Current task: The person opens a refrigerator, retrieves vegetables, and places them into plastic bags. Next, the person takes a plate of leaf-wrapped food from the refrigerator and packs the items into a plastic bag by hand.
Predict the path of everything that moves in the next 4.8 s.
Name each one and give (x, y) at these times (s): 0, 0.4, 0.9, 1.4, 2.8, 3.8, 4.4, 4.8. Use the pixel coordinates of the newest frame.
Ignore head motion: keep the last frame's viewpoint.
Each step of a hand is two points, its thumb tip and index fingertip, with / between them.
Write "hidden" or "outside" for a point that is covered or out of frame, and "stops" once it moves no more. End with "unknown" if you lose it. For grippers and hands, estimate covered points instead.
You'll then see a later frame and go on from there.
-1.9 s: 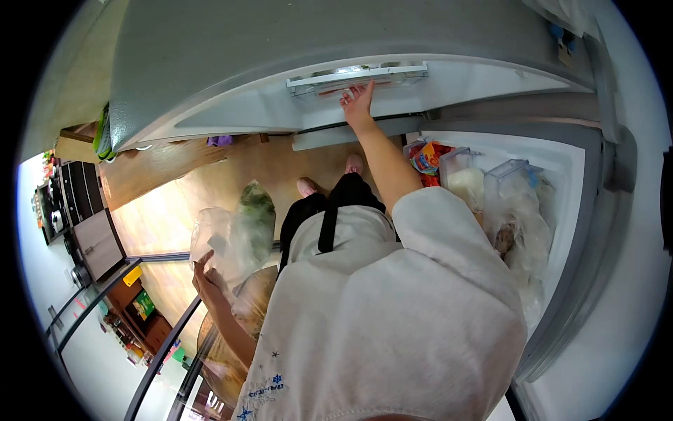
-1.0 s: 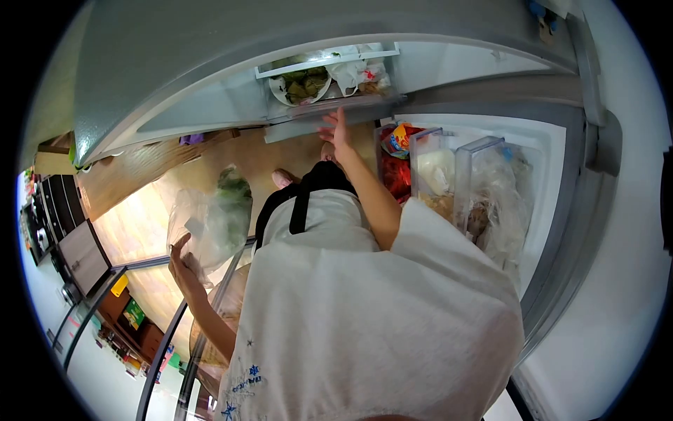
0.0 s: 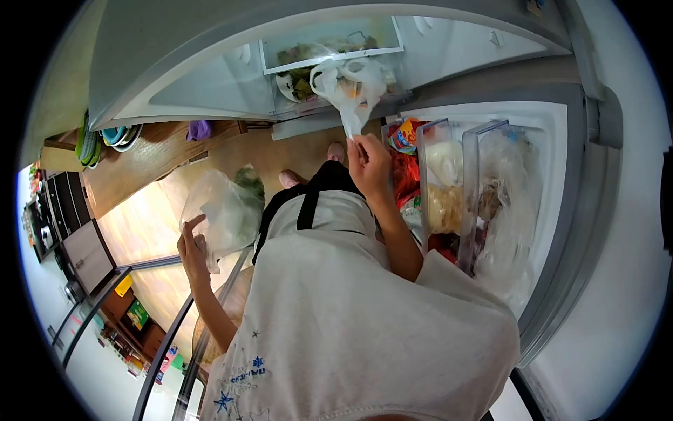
clear plastic bag of green vegetables: (225, 208) (220, 210) (222, 215) (275, 189) (347, 145) (343, 152) (351, 142) (345, 149)
white plastic bag with red print: (351, 86) (344, 93) (330, 90) (341, 86) (336, 77) (335, 81) (334, 81) (329, 81)
left hand: (186, 223)/(203, 219) (183, 223)/(200, 219) (193, 225)/(205, 222) (255, 183)/(247, 173) (338, 134)/(322, 101) (333, 142)/(312, 121) (336, 144)/(317, 121) (324, 140)/(306, 113)
right hand: (353, 140)/(355, 140) (369, 128)/(367, 127) (360, 68)/(357, 65) (301, 142)/(295, 124) (370, 53)/(369, 56) (384, 90)/(392, 70) (386, 92)/(391, 70) (381, 91)/(378, 79)

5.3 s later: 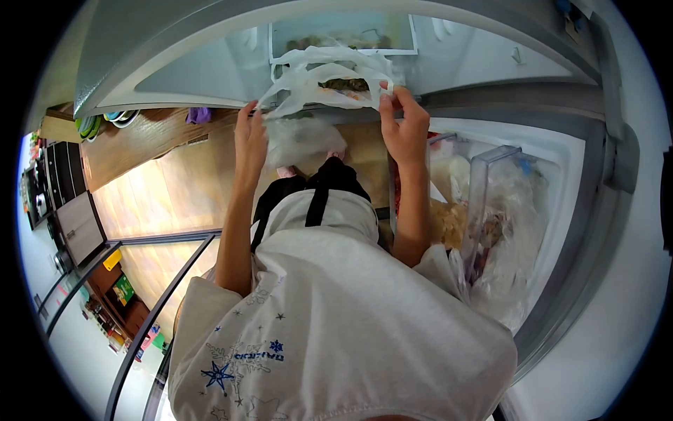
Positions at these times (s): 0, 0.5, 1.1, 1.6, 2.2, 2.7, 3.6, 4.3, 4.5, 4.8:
clear plastic bag of green vegetables: (303, 142) (308, 129) (331, 143) (289, 160) (294, 190) (214, 204) (124, 150) (109, 163) (109, 159) (113, 164)
white plastic bag with red print: (330, 81) (339, 75) (347, 83) (319, 98) (322, 150) (276, 193) (55, 259) (68, 156) (69, 141) (59, 155)
left hand: (259, 110)/(259, 104) (305, 74)/(306, 75) (306, 111)/(301, 115) (356, 153)/(351, 124) (277, 224)/(269, 205) (184, 204)/(192, 211) (109, 141)/(113, 137) (99, 140)/(106, 130) stops
right hand: (386, 96)/(386, 86) (390, 88)/(396, 83) (394, 72)/(402, 74) (352, 106)/(358, 108) (389, 161)/(387, 135) (320, 217)/(313, 202) (40, 255)/(37, 245) (49, 122)/(45, 122) (48, 109)/(46, 109) (45, 135)/(46, 134)

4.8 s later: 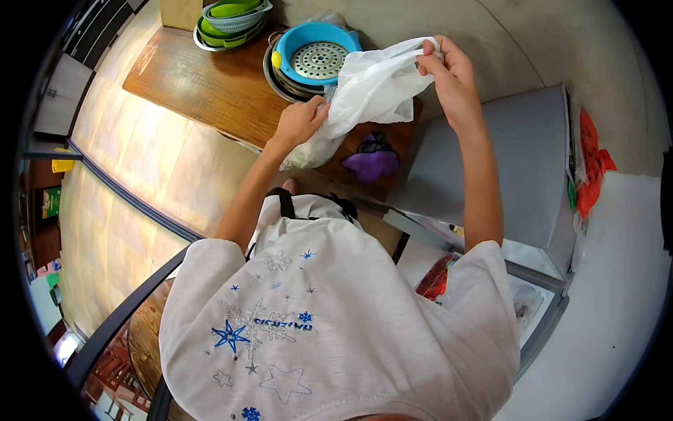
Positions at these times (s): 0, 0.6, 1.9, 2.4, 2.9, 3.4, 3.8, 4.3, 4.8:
clear plastic bag of green vegetables: (313, 147) (322, 124) (305, 125) (305, 125) (312, 112) (290, 135) (296, 142) (311, 146) (335, 150)
white plastic bag with red print: (376, 86) (393, 95) (361, 129) (372, 147) (380, 127) (345, 110) (320, 126) (316, 134) (345, 143)
left hand: (328, 108)/(323, 104) (320, 110)/(311, 89) (373, 88)/(376, 68) (376, 161)/(363, 108) (312, 122)/(302, 109) (323, 165)/(328, 158) (325, 170)/(330, 163) (288, 130)/(274, 126) (336, 135)/(316, 139)
right hand: (420, 54)/(423, 55) (430, 58)/(426, 53) (390, 129)/(370, 115) (385, 156)/(365, 138) (396, 115)/(382, 108) (326, 95)/(331, 101) (291, 123)/(305, 120) (325, 139)/(324, 127) (364, 150)/(382, 119)

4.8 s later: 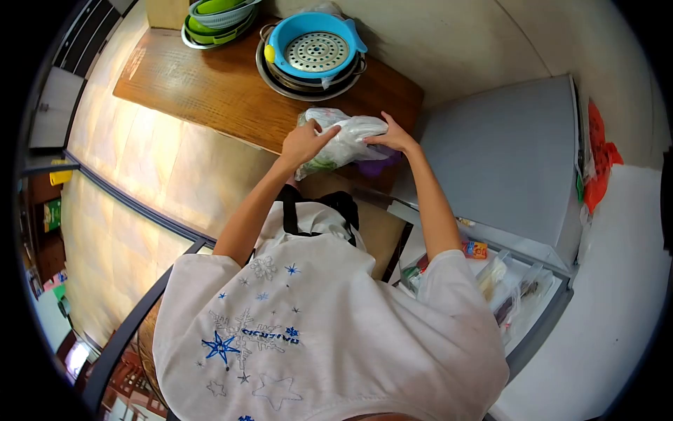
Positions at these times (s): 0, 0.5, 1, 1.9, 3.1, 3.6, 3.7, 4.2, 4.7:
clear plastic bag of green vegetables: (336, 145) (350, 140) (345, 132) (340, 137) (356, 145) stops
white plastic bag with red print: (347, 137) (344, 136) (344, 127) (336, 135) (360, 150) stops
clear refrigerator drawer: hidden hidden hidden hidden (484, 236) (484, 236) (484, 236) (472, 222) (464, 222)
left hand: (337, 131)/(316, 135) (335, 107)/(322, 127) (326, 84)/(306, 104) (354, 167)/(355, 159) (423, 240)/(421, 237) (405, 246)/(403, 244) (398, 247)/(396, 245) (370, 266)/(366, 267) (375, 262)/(373, 260)
right hand: (367, 144)/(384, 110) (418, 117)/(413, 129) (391, 114)/(391, 136) (386, 140)/(375, 150) (426, 322)/(430, 331) (441, 307)/(443, 307) (437, 290)/(434, 287) (458, 221)/(452, 220) (453, 232)/(447, 230)

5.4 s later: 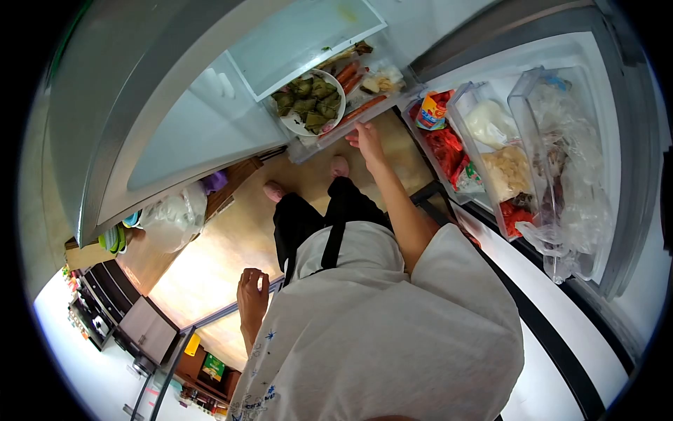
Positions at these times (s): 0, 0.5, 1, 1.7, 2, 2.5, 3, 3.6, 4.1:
white floral plate: (311, 103) (311, 103) (318, 104) (310, 102) (321, 96) (335, 106) (327, 152) (266, 244) (240, 264)
pile of leaf-wrapped dumplings: (309, 102) (309, 102) (314, 100) (311, 98) (323, 93) (341, 100) (343, 132) (301, 205) (284, 213)
left hand: (264, 278)/(263, 276) (265, 279)/(263, 279) (263, 276)/(262, 274) (270, 292)/(269, 291) (265, 289)/(264, 288) (258, 277)/(257, 277) (273, 239)/(274, 230) (270, 261)/(265, 238) (253, 276)/(248, 250)
right hand: (357, 119)/(354, 126) (352, 129)/(349, 137) (350, 87)/(350, 82) (340, 87)/(340, 87) (354, 86)/(354, 86) (378, 97)/(375, 100) (390, 140)/(382, 139) (346, 212)/(340, 209) (317, 226)/(317, 224)

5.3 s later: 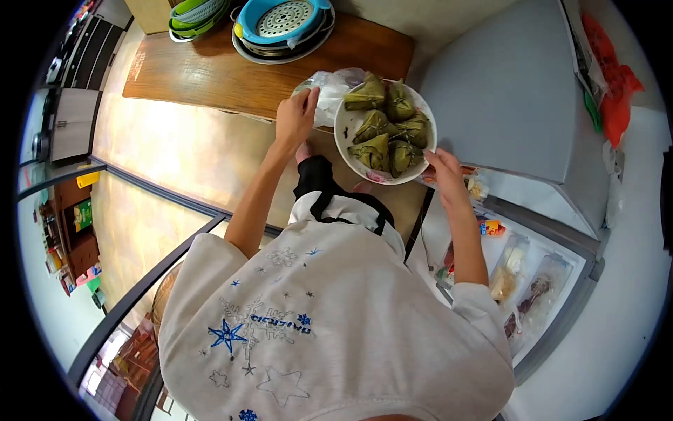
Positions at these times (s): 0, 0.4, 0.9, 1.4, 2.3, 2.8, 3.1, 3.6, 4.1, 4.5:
clear plastic bag of green vegetables: (326, 95) (322, 83) (299, 88) (300, 100) (302, 95) (310, 85) (311, 85) (309, 99) (311, 89) (325, 87)
white plastic bag with red print: (329, 97) (325, 92) (307, 87) (302, 106) (305, 95) (312, 85) (311, 86) (309, 99) (312, 91) (324, 88)
white floral plate: (385, 132) (359, 134) (349, 87) (338, 72) (385, 71) (385, 53) (389, 51) (387, 41) stops
pile of leaf-wrapped dumplings: (385, 124) (364, 135) (358, 92) (340, 81) (343, 75) stops
left hand: (317, 91)/(310, 106) (305, 98)/(301, 104) (304, 93)/(300, 102) (286, 74)/(293, 76) (279, 60)/(287, 62) (283, 58)/(288, 63) (280, 65)/(281, 72) (295, 62)/(294, 73) (297, 71)/(295, 74) (300, 73)/(295, 69)
right hand: (427, 149)/(416, 150) (398, 126)/(393, 132) (378, 75)/(380, 79) (364, 54)/(366, 59) (412, 75)/(409, 82) (398, 70)/(394, 72) (400, 68)/(396, 72) (382, 61)/(385, 69) (334, 69)/(334, 67) (362, 67)/(359, 68)

